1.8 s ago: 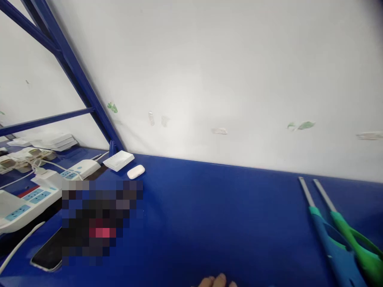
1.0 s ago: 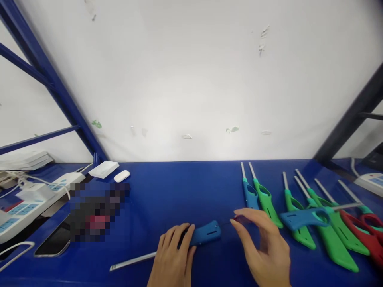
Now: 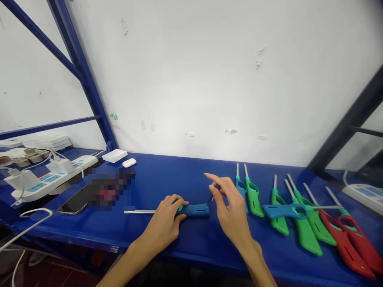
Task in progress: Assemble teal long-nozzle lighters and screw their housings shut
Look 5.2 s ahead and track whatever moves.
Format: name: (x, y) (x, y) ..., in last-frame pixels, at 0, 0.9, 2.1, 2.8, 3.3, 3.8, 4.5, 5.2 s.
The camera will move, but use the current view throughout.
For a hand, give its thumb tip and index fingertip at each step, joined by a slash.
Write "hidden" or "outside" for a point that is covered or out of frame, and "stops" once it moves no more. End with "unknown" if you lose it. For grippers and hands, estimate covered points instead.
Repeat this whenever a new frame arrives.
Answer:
right hand: (214, 187)/(205, 176) (224, 181)/(217, 176) (212, 185)/(216, 190) (221, 182)/(210, 170) (215, 183)/(209, 168) (211, 183)/(211, 169) (216, 184)/(212, 176) (212, 184)/(213, 178)

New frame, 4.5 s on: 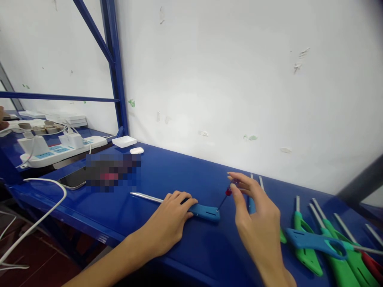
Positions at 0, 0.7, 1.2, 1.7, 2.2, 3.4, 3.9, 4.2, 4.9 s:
small red-handled screwdriver: (229, 192) (228, 195) (231, 196) (232, 195) (229, 192) (228, 191) (234, 192) (242, 187) (274, 245)
right hand: (235, 186)/(230, 176) (231, 185)/(231, 179) (231, 184)/(235, 183) (231, 185)/(232, 180) (234, 185)/(232, 175) (233, 186)/(229, 175) (235, 186)/(234, 184) (237, 185)/(229, 181) (218, 204)/(222, 218)

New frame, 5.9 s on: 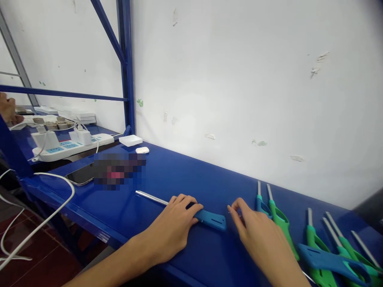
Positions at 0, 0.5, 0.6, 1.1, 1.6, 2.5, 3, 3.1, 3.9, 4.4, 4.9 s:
small red-handled screwdriver: (304, 274) (250, 195) (256, 193) (253, 206) (255, 206) (246, 207) (236, 210) (239, 209) (237, 207) (246, 210) (237, 213)
tiny silver screw: (230, 209) (234, 230) stops
right hand: (231, 209)/(234, 218) (247, 195)/(241, 179) (250, 192)/(245, 176) (258, 188)/(259, 188) (262, 189)/(263, 188) (249, 192)/(248, 195) (236, 196)/(234, 200) (241, 195)/(238, 198) (248, 198)/(245, 202) (253, 199)/(253, 203) (238, 200)/(240, 206)

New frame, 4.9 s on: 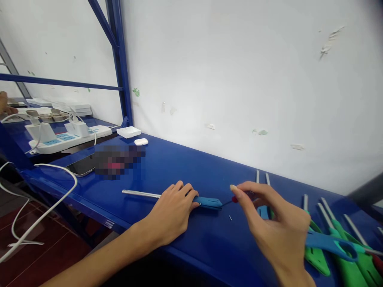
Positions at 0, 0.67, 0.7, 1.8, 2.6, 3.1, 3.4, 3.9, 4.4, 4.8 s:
small red-handled screwdriver: (235, 199) (232, 196) (232, 196) (232, 196) (252, 193) (229, 188) (238, 189) stops
left hand: (196, 201)/(198, 200) (191, 203)/(195, 203) (192, 203)/(195, 203) (194, 202)/(196, 201) (197, 204)/(199, 199) (186, 205)/(211, 190) (192, 206)/(207, 189) (180, 204)/(191, 208) (171, 202)/(190, 207) (181, 200)/(193, 194)
right hand: (236, 187)/(238, 193) (232, 185)/(228, 202) (232, 185)/(228, 201) (231, 183)/(230, 201) (263, 176)/(251, 189) (231, 197)/(220, 195) (215, 204)/(214, 195) (216, 210)/(212, 200) (220, 209)/(217, 200) (221, 208)/(219, 200)

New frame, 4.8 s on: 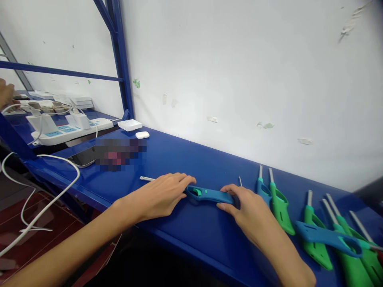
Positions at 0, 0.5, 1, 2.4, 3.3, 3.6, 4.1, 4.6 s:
teal-blue long-nozzle lighter: (202, 194) (201, 191) (200, 191) (196, 191) (200, 187) (199, 186) (198, 189) (200, 189)
left hand: (182, 193)/(194, 187) (183, 189)/(186, 185) (182, 189)/(187, 186) (184, 191)/(181, 183) (186, 187)/(182, 184) (186, 186)/(182, 183) (188, 188)/(184, 184) (184, 186)/(184, 189)
right hand: (221, 202)/(220, 194) (222, 201)/(221, 194) (222, 201)/(221, 194) (217, 202)/(216, 194) (223, 194)/(223, 184) (223, 193)/(222, 184) (216, 196)/(209, 186) (212, 195)/(208, 186)

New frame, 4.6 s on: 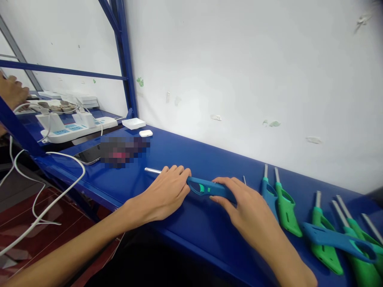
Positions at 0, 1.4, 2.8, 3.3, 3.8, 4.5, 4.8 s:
teal-blue long-nozzle lighter: (203, 187) (244, 241) hidden hidden (213, 220) (210, 210) (212, 211)
left hand: (187, 184)/(187, 187) (204, 223)/(201, 233) unknown

